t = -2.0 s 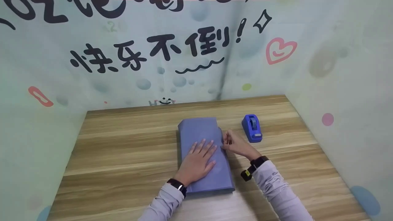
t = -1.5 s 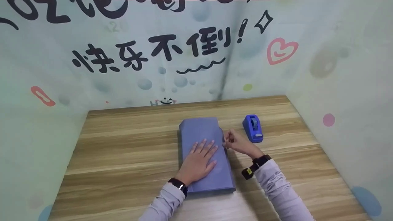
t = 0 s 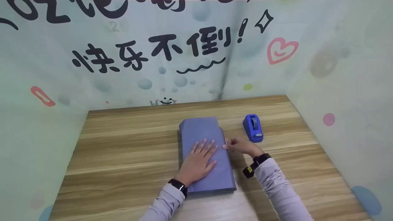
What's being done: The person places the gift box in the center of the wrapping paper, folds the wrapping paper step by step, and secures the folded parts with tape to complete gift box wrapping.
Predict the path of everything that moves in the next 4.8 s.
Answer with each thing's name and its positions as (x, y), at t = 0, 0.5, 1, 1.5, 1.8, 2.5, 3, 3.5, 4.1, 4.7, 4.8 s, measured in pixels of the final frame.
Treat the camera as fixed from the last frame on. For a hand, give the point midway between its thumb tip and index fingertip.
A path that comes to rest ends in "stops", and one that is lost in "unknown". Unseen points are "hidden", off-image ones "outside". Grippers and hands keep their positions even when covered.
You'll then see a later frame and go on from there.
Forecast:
gift box in blue wrapping paper: (206, 153) (206, 153) (205, 154) (203, 148) (203, 147) stops
left hand: (216, 149) (204, 145) (184, 151) (181, 147) (180, 142) (189, 153) (187, 154) (186, 154) (208, 154) (218, 152) (218, 152)
right hand: (225, 144) (227, 146) (218, 146) (218, 142) (220, 139) (217, 152) (218, 153) (220, 153) (221, 156) (230, 172) (230, 175)

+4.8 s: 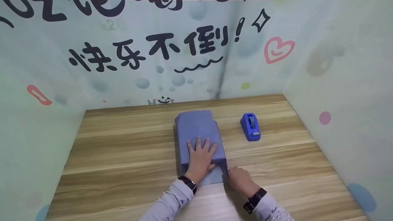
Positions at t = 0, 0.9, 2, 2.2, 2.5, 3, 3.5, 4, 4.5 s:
right hand: (227, 174) (218, 165) (226, 167) (230, 168) (225, 169) unknown

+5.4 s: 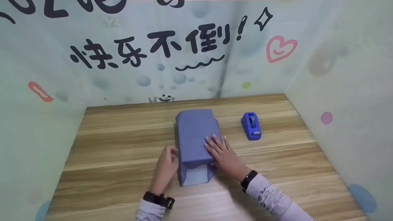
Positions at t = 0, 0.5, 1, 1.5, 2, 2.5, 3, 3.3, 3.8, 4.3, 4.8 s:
left hand: (179, 150) (182, 164) (185, 165) (193, 166) (185, 163) (188, 165) (184, 171) (184, 171) (182, 170) (182, 161) (181, 164)
right hand: (207, 149) (205, 156) (202, 160) stops

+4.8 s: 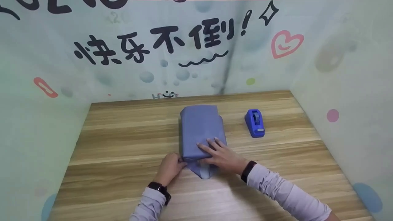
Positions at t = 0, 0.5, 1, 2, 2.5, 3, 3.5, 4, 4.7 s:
left hand: (184, 160) (180, 165) (186, 168) (198, 170) (198, 168) (196, 162) (196, 155) (195, 153) (199, 149)
right hand: (206, 158) (206, 158) (206, 158) (207, 158) (207, 159) (206, 158) (209, 149) stops

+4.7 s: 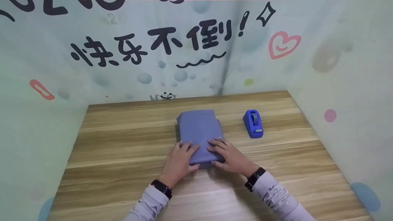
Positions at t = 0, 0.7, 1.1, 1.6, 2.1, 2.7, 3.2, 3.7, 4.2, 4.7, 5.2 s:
right hand: (210, 149) (257, 124) (256, 124) (256, 123) (262, 122) (263, 130) (259, 132) (225, 146) (202, 159) stops

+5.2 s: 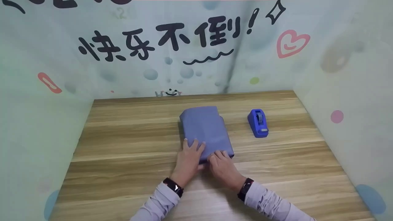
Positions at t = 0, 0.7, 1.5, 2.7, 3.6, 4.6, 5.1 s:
left hand: (204, 149) (208, 149) (207, 148) (205, 149) (205, 149) (206, 149) (188, 138)
right hand: (209, 155) (212, 155) (217, 155) (214, 154) (211, 151) (212, 148) (225, 139)

